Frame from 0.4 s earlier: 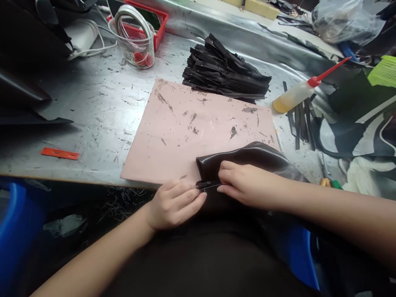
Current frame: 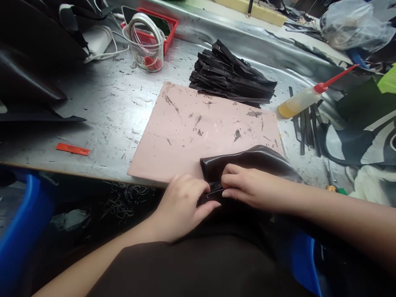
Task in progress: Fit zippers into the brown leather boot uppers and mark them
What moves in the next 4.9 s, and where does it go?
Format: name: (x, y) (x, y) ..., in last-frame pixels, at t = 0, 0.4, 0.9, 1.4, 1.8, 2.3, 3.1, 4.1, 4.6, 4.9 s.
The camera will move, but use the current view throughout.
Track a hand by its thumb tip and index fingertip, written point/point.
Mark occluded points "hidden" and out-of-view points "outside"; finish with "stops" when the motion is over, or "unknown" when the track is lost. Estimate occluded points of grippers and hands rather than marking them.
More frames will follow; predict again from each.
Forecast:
left hand: (216, 202)/(208, 195) (203, 192)/(207, 197) (203, 193)/(210, 197) (202, 203)/(205, 207) (197, 198)/(199, 203) (199, 201)/(199, 206) (201, 193)/(207, 192) (199, 193)/(204, 193) (204, 197)/(208, 197) (206, 205)/(212, 203)
right hand: (223, 193)/(227, 195) (222, 192)/(227, 195) (222, 192)/(227, 195) (224, 193)/(234, 198) (226, 192)/(238, 197) (225, 191)/(240, 195) (222, 187)/(234, 191) (222, 191)/(233, 193) (220, 185)/(228, 189) (220, 189)/(227, 193)

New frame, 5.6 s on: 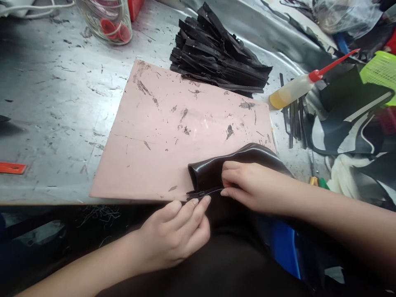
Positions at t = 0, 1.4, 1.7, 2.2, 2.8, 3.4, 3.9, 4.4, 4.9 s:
brown leather boot upper: (238, 169) (233, 178) (234, 178) (236, 176) (241, 176) (251, 175) (255, 179) (253, 178) (258, 181)
left hand: (197, 228)/(203, 218) (202, 221)/(221, 208) (224, 218)/(233, 202) (228, 212)/(226, 204) (240, 215)/(239, 198) (246, 210)/(252, 195) (245, 205)/(251, 197) (264, 213)/(268, 198) (265, 212)/(264, 198)
right hand: (223, 190)/(231, 194) (236, 188)/(242, 192) (237, 190)/(241, 192) (247, 188)/(250, 193) (263, 196)/(260, 179) (289, 188)/(287, 189) (282, 191)/(279, 187) (274, 189)/(282, 191) (269, 186)/(286, 191)

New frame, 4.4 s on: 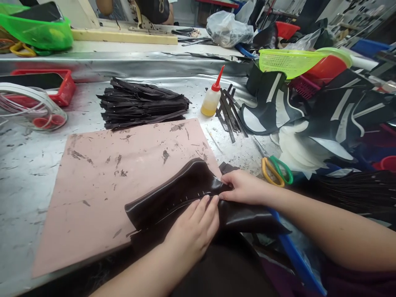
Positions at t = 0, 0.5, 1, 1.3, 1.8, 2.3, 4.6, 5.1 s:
brown leather boot upper: (199, 194) (202, 195) (202, 202) (200, 207) (196, 209) (195, 204) hidden hidden
white marking pen: (213, 142) (213, 142) (213, 142) (219, 153) (296, 188) (193, 240) hidden hidden
left hand: (212, 226)/(217, 208) (205, 227)/(211, 210) (180, 242)/(190, 222) (171, 250)/(182, 226) (171, 250)/(180, 226) (169, 252)/(179, 227) outside unknown
right hand: (221, 196)/(229, 195) (216, 195)/(230, 194) (217, 156)/(214, 148) (223, 156)/(220, 151) (239, 178)/(235, 176) (195, 219)/(178, 207) unknown

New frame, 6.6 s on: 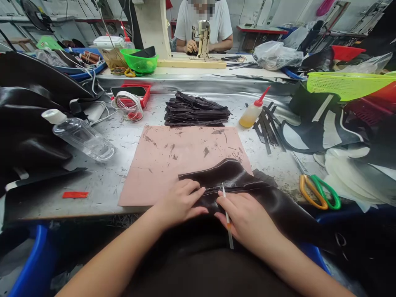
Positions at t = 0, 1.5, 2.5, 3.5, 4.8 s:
brown leather boot upper: (232, 186) (226, 180) (223, 179) stops
white marking pen: (227, 216) (237, 187) (230, 189) (233, 190) (242, 187)
left hand: (208, 214)/(206, 191) (203, 207)/(205, 194) stops
right hand: (222, 211)/(218, 208) (219, 181)/(217, 190) (213, 186)/(214, 194) (217, 186)/(218, 197) (223, 183)/(225, 194)

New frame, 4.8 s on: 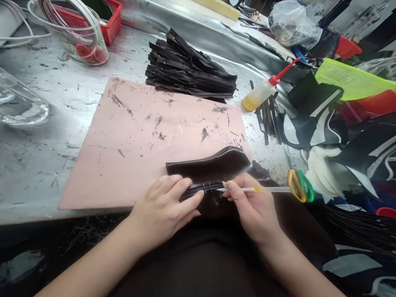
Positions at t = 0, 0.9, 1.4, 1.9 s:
brown leather boot upper: (224, 177) (223, 179) (223, 179) (232, 183)
white marking pen: (255, 190) (265, 186) (258, 184) outside
left hand: (196, 206)/(200, 194) (196, 204)/(200, 193) (195, 205)/(200, 193) (171, 194)/(167, 182)
right hand: (229, 181)/(228, 195) (238, 176)/(235, 188) (233, 175)/(232, 188) (371, 168)/(340, 176)

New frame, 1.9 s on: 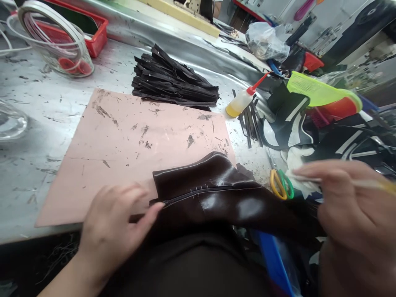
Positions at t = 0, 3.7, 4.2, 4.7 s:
brown leather boot upper: (215, 188) hidden (205, 184) (197, 135)

